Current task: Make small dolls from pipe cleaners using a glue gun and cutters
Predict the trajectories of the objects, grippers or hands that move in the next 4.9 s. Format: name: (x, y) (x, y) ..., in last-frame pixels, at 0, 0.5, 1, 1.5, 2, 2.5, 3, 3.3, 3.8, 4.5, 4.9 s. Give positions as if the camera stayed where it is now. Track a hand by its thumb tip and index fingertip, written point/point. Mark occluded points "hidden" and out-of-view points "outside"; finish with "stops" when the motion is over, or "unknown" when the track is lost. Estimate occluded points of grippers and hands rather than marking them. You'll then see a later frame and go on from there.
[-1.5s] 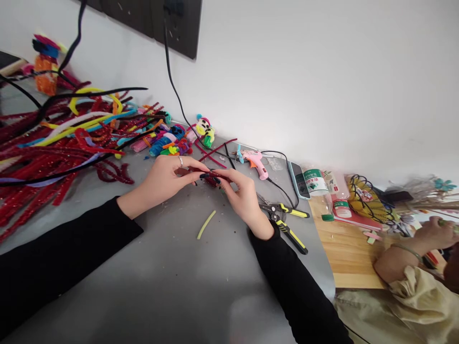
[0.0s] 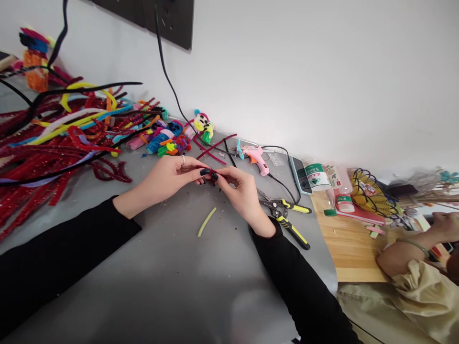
pink hot glue gun: (255, 156) (255, 156) (255, 156) (253, 153) (267, 149) (240, 152) (238, 153) (238, 153) (239, 152) (244, 152) (245, 151)
narrow folded red pipe cleaner piece: (212, 174) (219, 174) (212, 176) (211, 169) (208, 166) stops
left hand: (212, 171)/(209, 173) (213, 187)/(221, 176) (207, 174)/(213, 179) (203, 165)/(204, 162) (204, 168)/(203, 162) (203, 170)/(203, 162) (200, 168)/(202, 163) (199, 169)/(200, 163) stops
right hand: (215, 175)/(209, 176) (221, 173)/(219, 178) (213, 179)/(206, 173) (254, 162)/(258, 162) (263, 160)/(273, 155) (244, 162)/(247, 156) (246, 162)/(247, 153) (246, 162)/(247, 152) (248, 161)/(248, 152) (254, 162)/(252, 153) (256, 162)/(253, 152)

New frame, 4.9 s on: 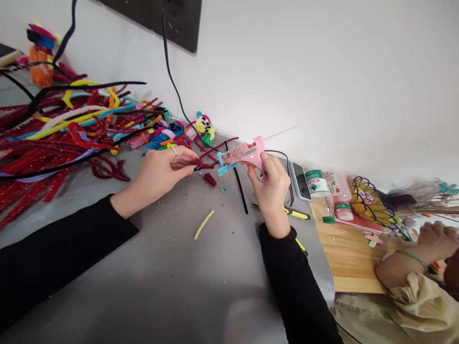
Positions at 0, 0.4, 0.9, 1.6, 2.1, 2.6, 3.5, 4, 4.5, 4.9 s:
pink hot glue gun: (245, 155) (245, 156) (253, 164) stops
narrow folded red pipe cleaner piece: (205, 166) (202, 162) (208, 163) (215, 177) (214, 176) (213, 176) (212, 179) stops
left hand: (198, 167)/(198, 163) (194, 163)/(194, 159) (194, 162)/(199, 161) (206, 176)/(210, 179) (210, 179)/(215, 170) (212, 179)/(214, 177) (206, 175)/(209, 180) stops
right hand: (256, 165)/(254, 156) (255, 166)/(254, 155) (251, 166)/(259, 159) (203, 187)/(215, 171) (209, 186)/(216, 165) (214, 184)/(216, 167) (217, 181)/(209, 173) (216, 181)/(208, 179) (216, 182)/(207, 181) (215, 184)/(206, 185)

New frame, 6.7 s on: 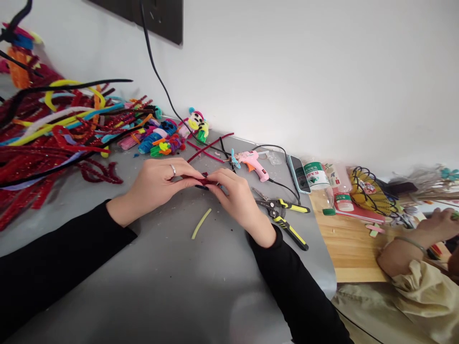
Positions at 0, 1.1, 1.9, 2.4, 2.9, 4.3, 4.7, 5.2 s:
pink hot glue gun: (252, 161) (252, 161) (252, 161) (252, 161) (252, 161) (251, 146) (244, 146) (244, 154)
narrow folded red pipe cleaner piece: (204, 181) (203, 184) (205, 179) (207, 184) (208, 187) (200, 199) stops
wider folded red pipe cleaner piece: hidden (205, 177) (205, 177) (205, 177) (205, 177) (199, 180) (195, 168) (192, 162)
left hand: (201, 177)/(204, 181) (200, 180)/(205, 185) (200, 173)/(206, 181) (202, 180)/(207, 186) (203, 187)/(204, 193) (199, 178)/(205, 181) (187, 163)/(200, 167) (198, 160)/(196, 154)
right hand: (206, 183)/(201, 184) (205, 183)/(203, 187) (207, 181)/(202, 179) (209, 182)/(208, 186) (212, 183)/(210, 190) (252, 160)/(262, 150) (246, 162)/(254, 149) (242, 164)/(251, 160)

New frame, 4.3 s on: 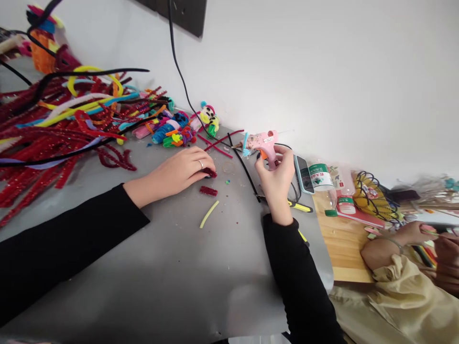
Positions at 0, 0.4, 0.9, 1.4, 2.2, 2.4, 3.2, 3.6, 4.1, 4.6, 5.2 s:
pink hot glue gun: (262, 143) (256, 142) (255, 150) (254, 151) (248, 153) (246, 153) (242, 154) (240, 154) (241, 154) (244, 153) (246, 152)
wider folded red pipe cleaner piece: (209, 173) (207, 161) (204, 155) (204, 156) (204, 161) (205, 163) (204, 166) stops
left hand: (209, 171)/(214, 175) (199, 155)/(210, 161) (211, 153)/(207, 147) (203, 154)/(210, 146) (205, 160)/(212, 153) (206, 161)/(208, 154) (206, 162)/(208, 157) stops
right hand: (260, 157)/(271, 148) (255, 159)/(264, 147) (251, 160)/(260, 157) (252, 162)/(259, 158) (249, 163)/(253, 168) (248, 163)/(253, 169) (245, 163)/(247, 168) (245, 164)/(245, 167) (247, 164)/(245, 165) (249, 163)/(248, 165) (252, 163)/(253, 167)

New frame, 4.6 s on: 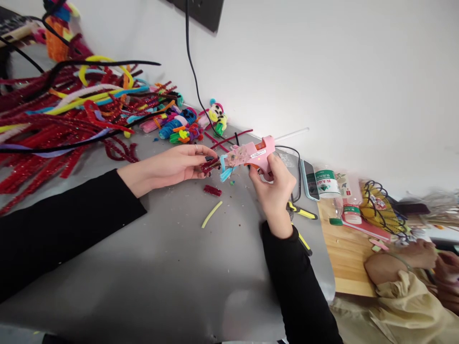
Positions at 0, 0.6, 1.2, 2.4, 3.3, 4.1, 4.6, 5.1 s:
pink hot glue gun: (252, 155) (254, 154) (257, 154) (261, 153) (267, 162) stops
narrow folded red pipe cleaner piece: (212, 191) (212, 191) (212, 191) (212, 191) (213, 191) (234, 169) (237, 164) (230, 171)
wider folded red pipe cleaner piece: (211, 165) (210, 166) (210, 167) (210, 167) (204, 157) (211, 160) (212, 162) (213, 164)
left hand: (211, 162)/(214, 157) (211, 162)/(214, 158) (212, 162)/(214, 158) (211, 163)/(215, 158) (206, 152)/(211, 146) (212, 153)/(213, 149) (214, 157)/(214, 151) (215, 160)/(216, 153)
right hand: (256, 165)/(255, 167) (258, 165)/(259, 170) (261, 164)/(261, 168) (265, 162)/(266, 167) (213, 190)/(209, 191) (233, 169)/(233, 162) (239, 165)/(239, 159) (236, 167)/(234, 162)

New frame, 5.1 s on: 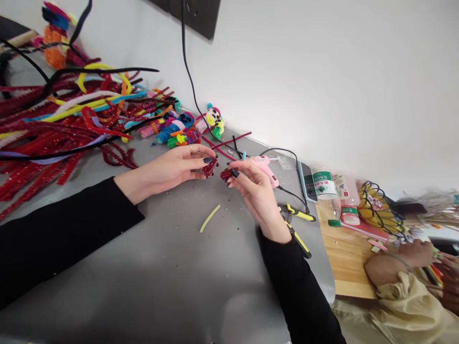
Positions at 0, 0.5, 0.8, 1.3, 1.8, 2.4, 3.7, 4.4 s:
wider folded red pipe cleaner piece: (210, 167) (211, 169) (211, 170) (212, 171) (216, 175) (216, 176) (217, 173) (220, 167)
left hand: (212, 163)/(213, 156) (214, 164)/(214, 158) (217, 166)/(216, 160) (219, 169)/(216, 161) (222, 176)/(217, 165) (226, 177)/(214, 168) (227, 172)/(214, 167) (221, 172)/(218, 159)
right hand: (233, 171)/(231, 165) (230, 175)/(234, 162) (228, 176)/(232, 167) (225, 176)/(230, 169) (224, 174)/(232, 172) (223, 173)/(231, 176) (223, 169)/(229, 172) (222, 176)/(220, 167)

